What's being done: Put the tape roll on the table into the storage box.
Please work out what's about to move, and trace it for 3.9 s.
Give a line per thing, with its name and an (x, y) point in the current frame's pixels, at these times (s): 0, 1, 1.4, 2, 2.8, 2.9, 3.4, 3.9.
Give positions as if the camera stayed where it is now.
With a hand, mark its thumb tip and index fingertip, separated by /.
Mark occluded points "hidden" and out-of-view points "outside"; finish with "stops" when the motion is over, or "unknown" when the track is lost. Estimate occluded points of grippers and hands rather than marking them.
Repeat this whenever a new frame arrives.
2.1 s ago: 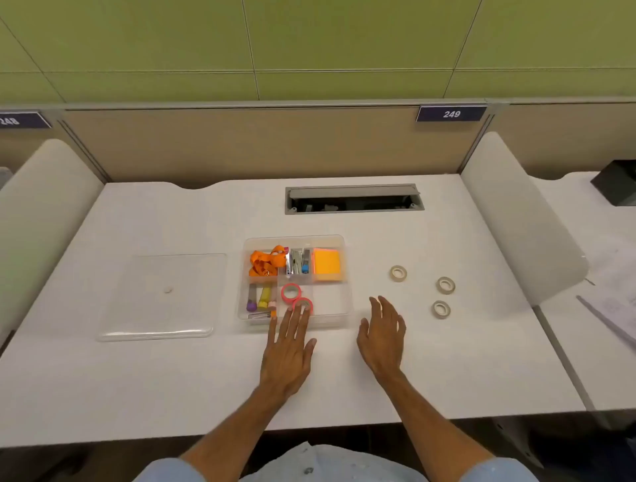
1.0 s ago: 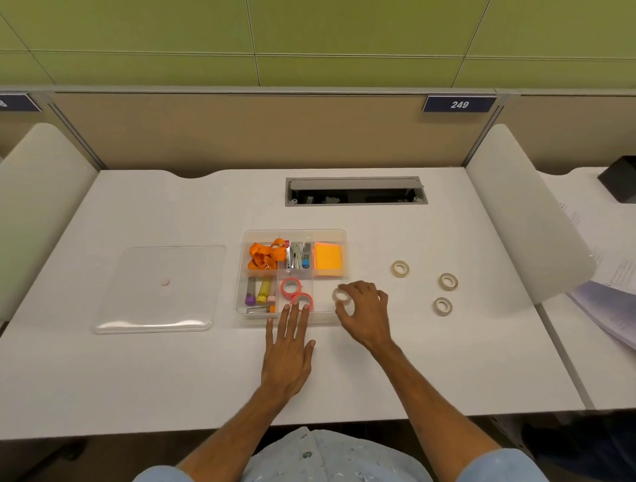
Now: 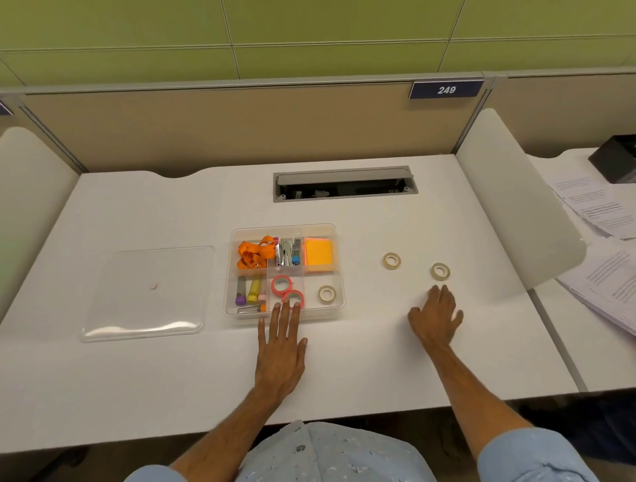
beige tape roll: (401, 296) (333, 294) (320, 299) stops
beige tape roll: (392, 260) (392, 260) (392, 260) (392, 260) (360, 278) (346, 278) (332, 299) (337, 299)
right hand: (422, 313)/(435, 291) (328, 299)/(334, 290) (332, 293)/(336, 292) (388, 282)/(395, 261) (356, 287)/(362, 276) (344, 285)/(351, 273) (337, 300)/(344, 283) (417, 288)/(431, 270)

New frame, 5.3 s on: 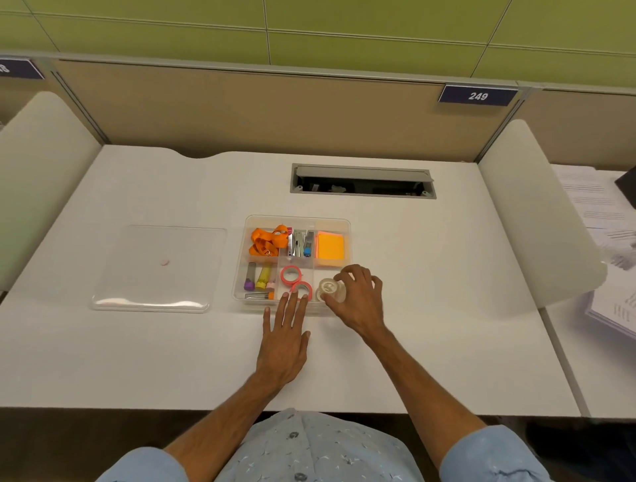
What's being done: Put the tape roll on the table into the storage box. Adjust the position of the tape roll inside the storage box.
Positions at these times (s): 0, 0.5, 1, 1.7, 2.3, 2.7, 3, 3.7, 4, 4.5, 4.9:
beige tape roll: (328, 287) (323, 292) (323, 285) (321, 273) stops
right hand: (325, 293)/(338, 281) (339, 289)/(337, 278) (327, 293)/(331, 276) (332, 281)/(329, 273) (331, 278)/(331, 278) (329, 265)/(334, 267) (315, 274)/(329, 267) (319, 273)/(328, 268) (341, 275)/(335, 267) (325, 294)/(325, 286) (345, 286)/(337, 274)

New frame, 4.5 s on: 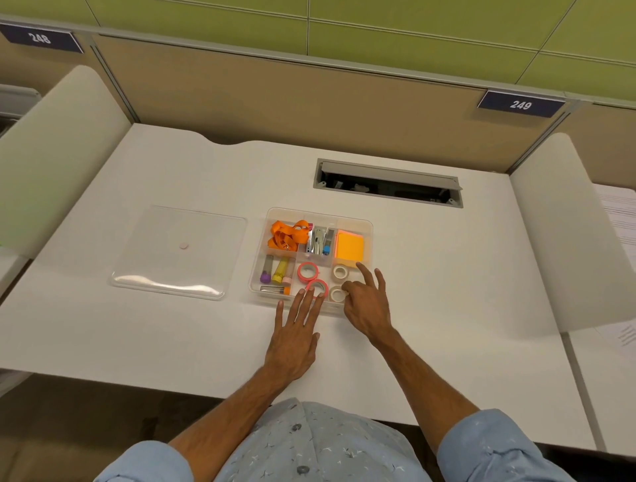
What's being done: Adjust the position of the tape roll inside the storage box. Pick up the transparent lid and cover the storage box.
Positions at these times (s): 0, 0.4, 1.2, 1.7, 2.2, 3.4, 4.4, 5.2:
left hand: (322, 330)/(318, 295) (322, 331)/(318, 295) (321, 330)/(318, 295) (322, 331)/(318, 295) (322, 330)/(318, 295) (320, 331)/(318, 295) (304, 317)/(297, 284) (168, 311)/(167, 288)
right hand: (342, 296)/(342, 287) (364, 290)/(356, 276) (356, 294)/(357, 280) (342, 285)/(348, 277) (340, 287)/(348, 283) (340, 287)/(347, 291) (336, 268)/(339, 259) (208, 299)/(206, 290)

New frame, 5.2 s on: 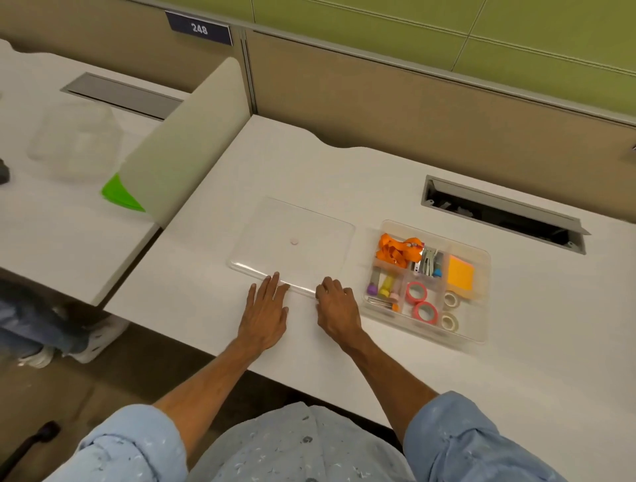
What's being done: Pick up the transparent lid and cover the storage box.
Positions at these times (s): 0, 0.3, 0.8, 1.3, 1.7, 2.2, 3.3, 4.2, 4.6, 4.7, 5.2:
transparent plastic lid: (293, 244) (285, 253) (279, 246) (318, 230) (391, 257) (420, 279) (423, 279) (425, 277) (422, 277) stops
left hand: (285, 304)/(284, 281) (280, 304)/(285, 274) (271, 248)/(285, 241) (283, 203)/(250, 169) (332, 245)/(336, 235) (370, 269)/(373, 254) (395, 278)/(382, 250) (413, 289)/(396, 259) (412, 276)/(401, 248) (414, 267)/(404, 240) (425, 245)/(411, 221)
right hand: (325, 301)/(321, 291) (316, 300)/(317, 296) (333, 267)/(336, 250) (392, 247)/(384, 244) (463, 284)/(467, 275) (501, 301)/(501, 288) (500, 302)/(503, 291) (466, 301)/(477, 280) (467, 294)/(475, 277) (469, 282)/(474, 266) (459, 255)/(475, 236)

